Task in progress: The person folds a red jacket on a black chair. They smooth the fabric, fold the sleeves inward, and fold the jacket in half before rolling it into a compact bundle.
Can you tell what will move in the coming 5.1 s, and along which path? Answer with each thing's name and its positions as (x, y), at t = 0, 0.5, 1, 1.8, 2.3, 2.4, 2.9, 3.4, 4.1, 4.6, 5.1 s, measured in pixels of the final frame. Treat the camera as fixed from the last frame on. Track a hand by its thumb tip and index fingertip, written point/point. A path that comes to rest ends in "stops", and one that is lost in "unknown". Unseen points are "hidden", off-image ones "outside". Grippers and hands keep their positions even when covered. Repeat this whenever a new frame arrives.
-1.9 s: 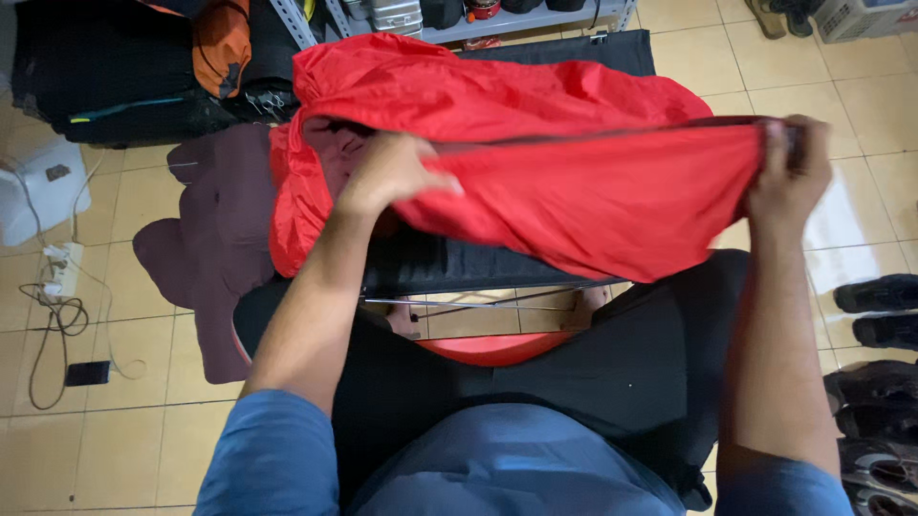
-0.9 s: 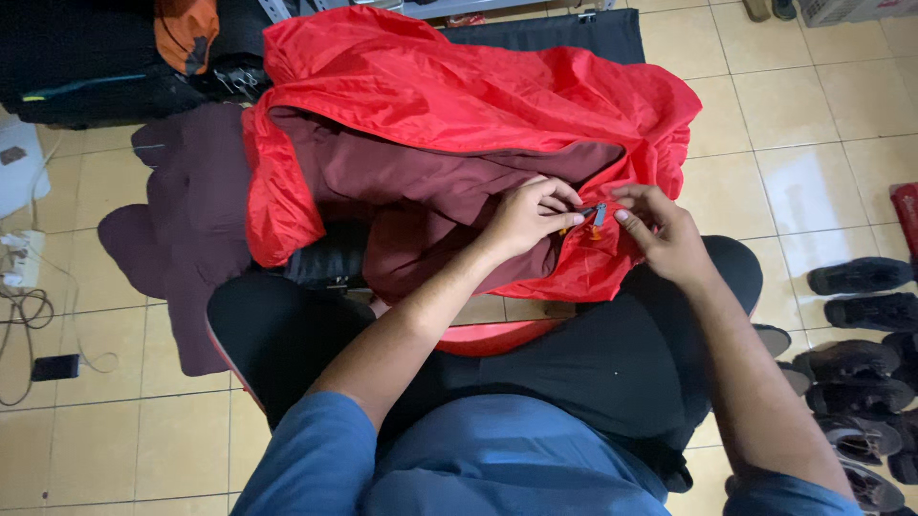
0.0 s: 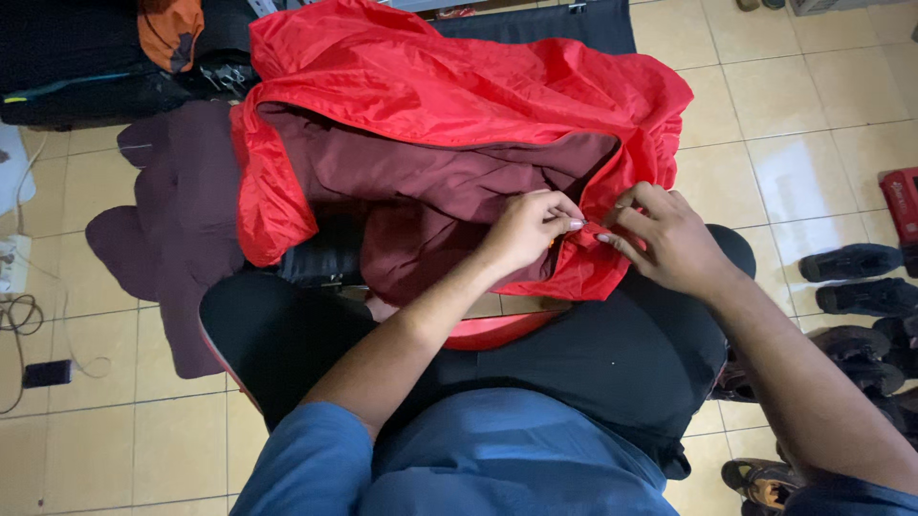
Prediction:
red nylon jacket with maroon lining: (462, 140) (467, 140) (472, 138) (449, 130) (465, 128) (471, 121) (468, 126) (469, 128) (458, 108) (486, 129) (482, 120)
left hand: (579, 231)/(586, 224) (546, 199)/(553, 193) (479, 186)/(472, 172) (381, 181)/(377, 176) (416, 183)/(402, 181) (434, 214)/(426, 224) (427, 203)/(389, 169) (436, 172)/(390, 149) (235, 87)/(173, 83) (316, 218)/(304, 199) (167, 75)/(148, 50)
right hand: (605, 242)/(613, 230) (680, 234)/(675, 224) (715, 187)/(726, 140) (681, 108)/(675, 99) (444, 176)/(442, 169) (433, 158)/(439, 149) (471, 131)/(482, 122) (452, 134)/(457, 130) (575, 31)/(575, 9) (629, 98)/(636, 91) (625, 95)/(632, 85)

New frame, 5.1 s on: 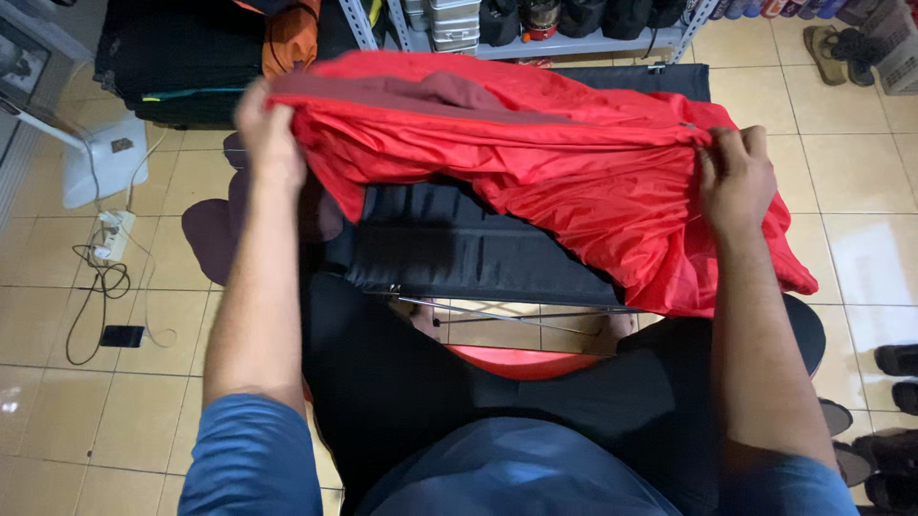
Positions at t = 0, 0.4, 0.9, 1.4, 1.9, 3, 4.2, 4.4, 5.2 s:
red nylon jacket with maroon lining: (559, 158) (558, 173) (549, 176) (537, 180) (531, 177) (525, 170) (534, 143) (541, 145) (559, 150)
left hand: (301, 94)/(293, 73) (372, 248)/(373, 220) (412, 176)/(406, 141) (358, 135)/(378, 125) (548, 213)/(556, 194) (473, 221)/(461, 217) (446, 215)/(439, 216) (444, 219)/(438, 216) (449, 214)/(449, 207)
right hand: (701, 149)/(710, 140) (742, 188)/(736, 155) (700, 184)/(707, 168) (752, 188)/(731, 172) (626, 226)/(624, 212) (771, 164)/(784, 152) (733, 136)/(738, 121) (707, 155)/(707, 133) (489, 231)/(491, 220)

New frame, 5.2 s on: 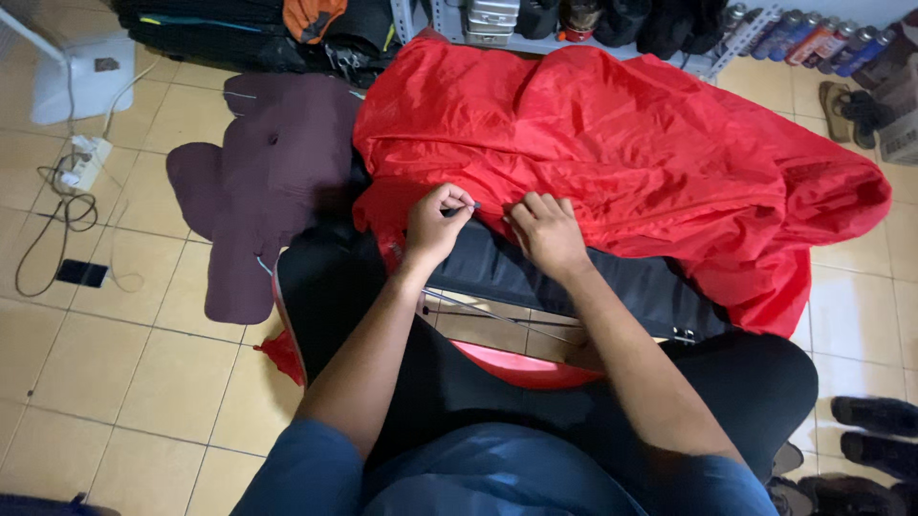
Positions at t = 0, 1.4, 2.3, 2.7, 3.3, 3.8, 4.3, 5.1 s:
red nylon jacket with maroon lining: (602, 165) (588, 174) (586, 179) (611, 189) (609, 188) (599, 187) (614, 187) (597, 188)
left hand: (476, 209)/(477, 202) (430, 176)/(364, 139) (385, 174)/(393, 156) (474, 229)/(447, 232) (470, 195)/(453, 212) (467, 234)/(473, 198) (456, 222)/(453, 207) (485, 209)/(469, 213)
right hand: (513, 233)/(517, 223) (512, 257)/(521, 233) (549, 256)/(533, 256) (553, 231)/(546, 225) (529, 251)/(517, 246) (510, 266)/(501, 258) (562, 229)/(552, 215) (517, 261)/(520, 245)

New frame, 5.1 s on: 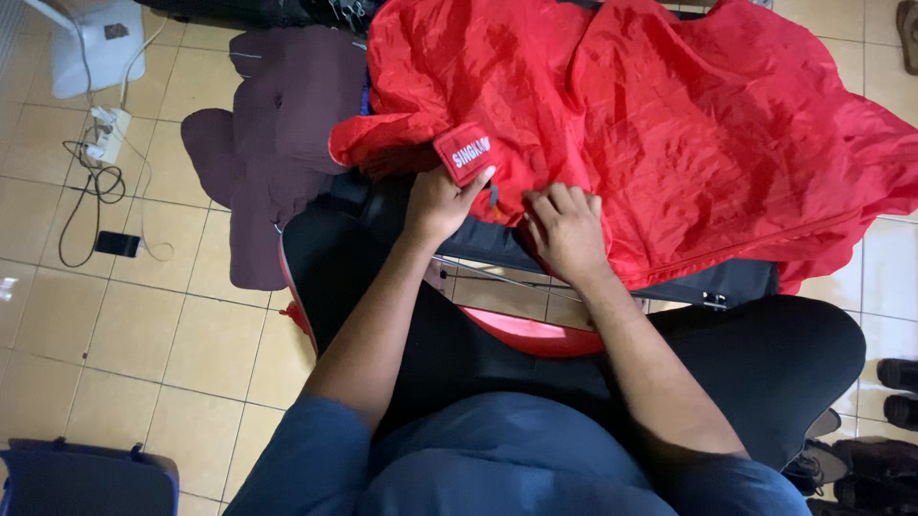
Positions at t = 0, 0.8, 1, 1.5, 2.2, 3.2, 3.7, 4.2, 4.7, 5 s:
red nylon jacket with maroon lining: (617, 143) (615, 146) (616, 143) (612, 140) (609, 144) (625, 157) (619, 159) (644, 155) (623, 167) (633, 159)
left hand: (493, 171)/(477, 176) (484, 218)/(489, 163) (483, 204)/(493, 176) (435, 168)/(440, 151) (437, 212)/(462, 168) (360, 196)/(387, 171) (416, 185)/(404, 157) (421, 190)/(409, 158) (403, 176)/(379, 150) (404, 184)/(335, 171)
right hand: (529, 227)/(532, 209) (522, 225)/(518, 214) (522, 226)/(522, 209) (486, 210)/(493, 204) (552, 295)/(571, 214) (636, 265)/(621, 267) (878, 195)/(861, 190) (888, 115)/(888, 89) (645, 261)/(671, 223) outside

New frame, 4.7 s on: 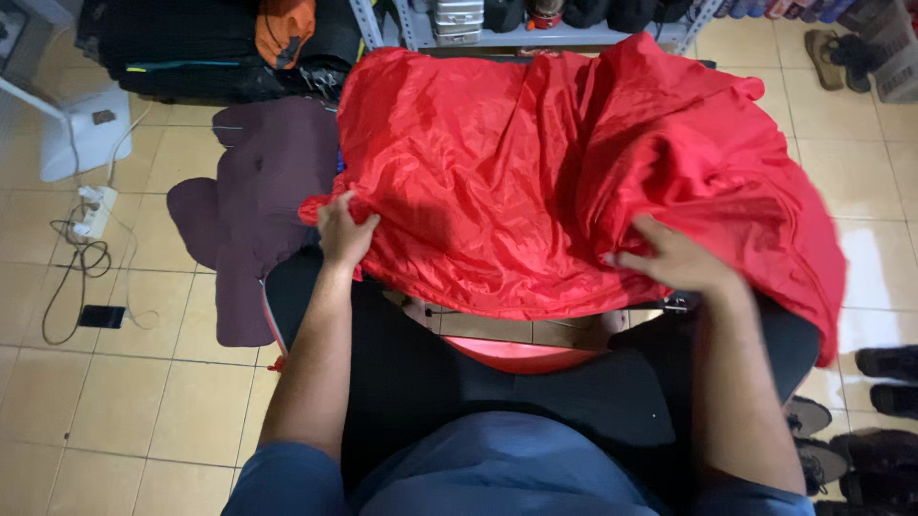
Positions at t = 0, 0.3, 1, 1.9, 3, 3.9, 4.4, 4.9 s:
red nylon jacket with maroon lining: (574, 186) (579, 178) (581, 116) (535, 156) (538, 196) (547, 223) (556, 203) (549, 225)
left hand: (378, 214)/(355, 193) (381, 221)/(315, 216) outside (304, 174)/(272, 110) (422, 212)/(436, 141) (413, 156)/(418, 113) (387, 116)/(378, 82) (388, 168)/(383, 127)
right hand: (604, 266)/(624, 231) (857, 130)/(877, 149) (853, 130)/(860, 130) (681, 187)/(696, 173) (640, 247)/(641, 229) (667, 173)/(657, 123) (741, 107)/(749, 85) (702, 199)/(703, 158)

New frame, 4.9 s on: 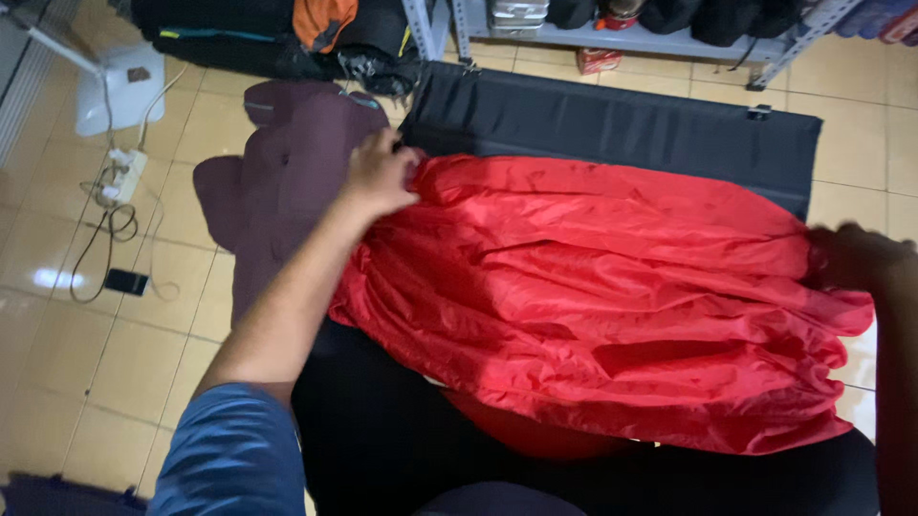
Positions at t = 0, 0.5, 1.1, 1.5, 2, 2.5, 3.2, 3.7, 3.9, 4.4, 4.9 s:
red nylon jacket with maroon lining: (595, 294) (601, 271) (597, 253) (599, 261) (594, 277) (592, 211) (617, 234) (609, 247) (609, 255) (606, 257) (643, 261)
left hand: (422, 206)/(423, 159) (399, 119)/(402, 100) (400, 111)/(424, 90) (362, 69)/(361, 78) (367, 117)/(374, 119) (412, 27)/(354, 30) (465, 243)/(448, 196) (355, 240)/(369, 256) (307, 221)/(284, 215) (321, 243)/(305, 222) (356, 239)/(358, 241)
right hand: (783, 290)/(794, 237) (849, 198)/(857, 156) (876, 182)/(867, 151) (885, 183)/(873, 150) (814, 225)/(800, 248) (750, 110)/(794, 63) (687, 301)/(703, 263) (847, 349)/(804, 361) (837, 359)/(836, 366) (899, 366)/(875, 336) outside/(917, 297)

